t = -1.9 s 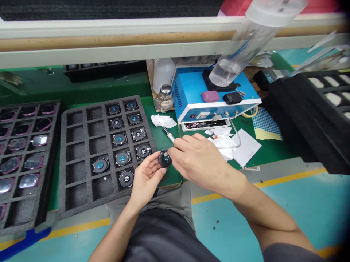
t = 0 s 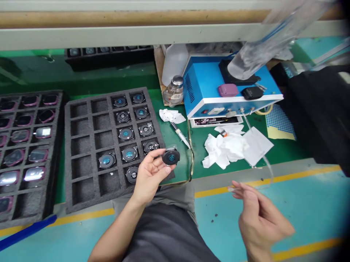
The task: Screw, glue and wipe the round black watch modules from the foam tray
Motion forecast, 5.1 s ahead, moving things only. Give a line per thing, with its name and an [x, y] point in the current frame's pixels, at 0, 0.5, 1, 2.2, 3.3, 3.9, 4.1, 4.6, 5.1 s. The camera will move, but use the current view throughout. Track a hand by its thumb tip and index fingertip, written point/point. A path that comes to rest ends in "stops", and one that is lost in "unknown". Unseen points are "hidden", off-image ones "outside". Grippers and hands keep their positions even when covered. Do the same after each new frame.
clear air tube with nozzle: hidden [284, 175] [277, 161] [192, 170] stops
glue syringe: [180, 135] [180, 135] [180, 135] [187, 127] [211, 138] [200, 144] [199, 145] [201, 144] [205, 143]
left hand: [172, 167]/[165, 152] [172, 166]/[165, 151] [172, 165]/[164, 149] [169, 161]/[161, 149] [177, 164]/[171, 156] stops

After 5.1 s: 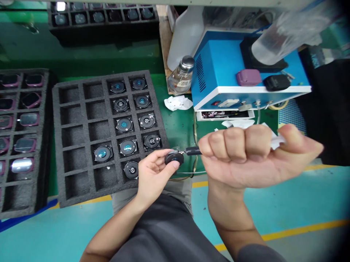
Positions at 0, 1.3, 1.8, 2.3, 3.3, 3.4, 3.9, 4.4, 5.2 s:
round black watch module: [174, 159] [173, 158] [175, 159] [174, 160] [175, 159] [175, 159] [174, 159] [165, 147] [164, 148]
clear air tube with nozzle: [201, 172] [201, 172] [201, 172] [201, 172] [201, 172] [201, 172] [201, 172] [201, 172] [258, 162]
glue syringe: [231, 147] [238, 147] [228, 151] [221, 151] [226, 150] [226, 150] [241, 147] [203, 115] [173, 127]
left hand: [180, 161]/[174, 152] [179, 162]/[173, 151] [182, 162]/[176, 152] [183, 163]/[175, 152] [182, 163]/[175, 152] [182, 163]/[175, 152] [181, 162]/[175, 152] [170, 160]/[161, 142] [171, 162]/[160, 142]
right hand: [293, 123]/[258, 155] [315, 127]/[268, 157] [327, 128]/[258, 160] [294, 126]/[247, 161] [311, 131]/[252, 159] [314, 130]/[253, 159] outside/[273, 158] [192, 119]/[185, 113] [227, 179]/[220, 181]

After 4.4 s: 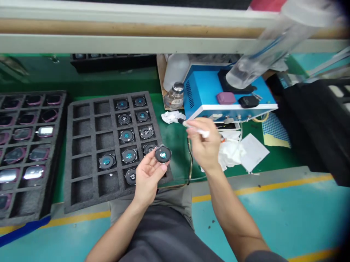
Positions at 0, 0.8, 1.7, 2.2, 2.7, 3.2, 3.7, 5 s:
round black watch module: [163, 154] [163, 155] [169, 158] stops
clear air tube with nozzle: [240, 138] [239, 165] [229, 156] [228, 156] [228, 155] [230, 155] [235, 153] [246, 151]
glue syringe: [194, 127] [170, 136] stops
left hand: [167, 165]/[159, 150] [168, 167]/[159, 150] [175, 169]/[167, 149] [175, 169]/[168, 149] [176, 169]/[168, 149] [176, 169]/[168, 149] [175, 168]/[167, 148] [174, 167]/[165, 147]
right hand: [185, 131]/[179, 126] [218, 182]/[213, 186] [185, 159]/[185, 157] [184, 157]/[185, 156] [184, 157]/[185, 156] [184, 157]/[184, 156] [183, 157]/[182, 155] [183, 155]/[182, 153]

